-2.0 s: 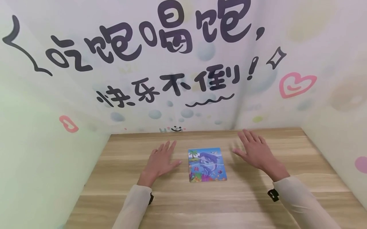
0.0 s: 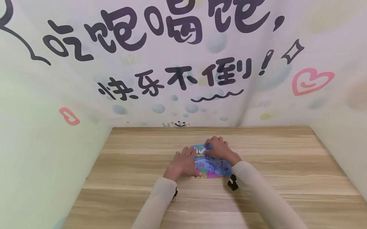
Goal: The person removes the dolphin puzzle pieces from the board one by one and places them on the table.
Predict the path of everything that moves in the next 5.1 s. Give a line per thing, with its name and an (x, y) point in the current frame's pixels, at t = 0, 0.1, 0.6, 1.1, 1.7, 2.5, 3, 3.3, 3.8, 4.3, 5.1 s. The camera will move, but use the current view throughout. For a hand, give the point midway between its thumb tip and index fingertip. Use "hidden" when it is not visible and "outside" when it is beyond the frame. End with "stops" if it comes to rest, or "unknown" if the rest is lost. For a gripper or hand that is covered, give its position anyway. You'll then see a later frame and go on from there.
palm tree corner puzzle piece: (199, 150) (199, 150) (199, 150) (199, 150) (199, 150) (199, 149) (199, 149) (199, 149) (213, 145) (229, 145) (237, 147)
right hand: (204, 150) (203, 149) (204, 148) (204, 147) (201, 148) (202, 147) (202, 147) (203, 145) (216, 141) (231, 141) (240, 143)

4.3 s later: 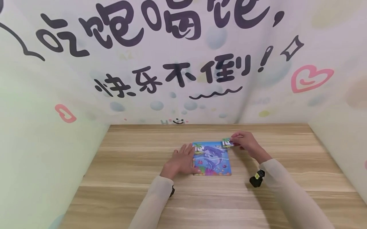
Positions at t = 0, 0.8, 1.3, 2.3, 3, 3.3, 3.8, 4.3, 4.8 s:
palm tree corner puzzle piece: (227, 142) (236, 144) stops
right hand: (230, 139) (239, 141) (239, 141) (240, 141) (224, 142) (216, 146) (212, 148) stops

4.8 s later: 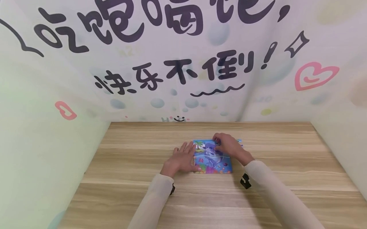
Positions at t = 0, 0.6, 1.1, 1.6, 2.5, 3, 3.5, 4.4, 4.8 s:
dolphin head edge puzzle piece: (210, 144) (210, 143) (221, 141) (231, 138) (247, 141) (250, 142) stops
right hand: (213, 145) (214, 141) (226, 139) (236, 137) (251, 139) (255, 140) (253, 141) (253, 142) (248, 139)

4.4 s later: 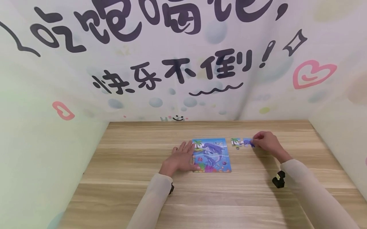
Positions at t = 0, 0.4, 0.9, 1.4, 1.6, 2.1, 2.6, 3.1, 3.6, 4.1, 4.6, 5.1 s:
blue corner puzzle piece: (221, 142) (221, 142) (221, 142) (221, 142) (221, 142) (221, 142) (221, 142) (220, 143) (220, 142) (222, 142) (227, 141) (232, 141)
right hand: (251, 140) (247, 138) (234, 141) (222, 144) (221, 145) (221, 146) (220, 145) (221, 144) (221, 143) (224, 140) (229, 140) (234, 139)

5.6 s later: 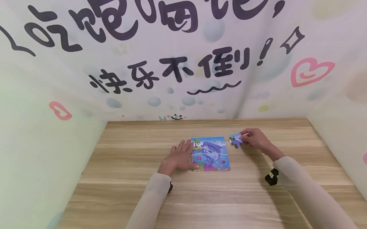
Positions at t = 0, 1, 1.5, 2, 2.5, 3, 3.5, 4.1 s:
blue corner puzzle piece: (236, 139) (247, 138) (252, 139) (256, 139) (259, 139) stops
right hand: (239, 137) (249, 137) (254, 137) (258, 137) (261, 137) (263, 138) (262, 139) (257, 137)

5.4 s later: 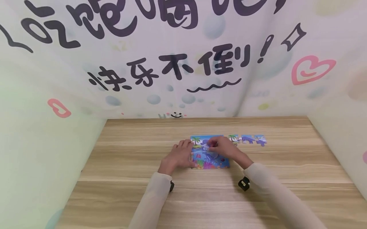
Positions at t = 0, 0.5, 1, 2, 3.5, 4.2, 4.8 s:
blue water edge puzzle piece: (197, 151) (197, 151) (197, 151) (198, 150) (234, 149) (237, 149) (237, 149)
right hand: (207, 147) (201, 150) (201, 149) (202, 146) (238, 147) stops

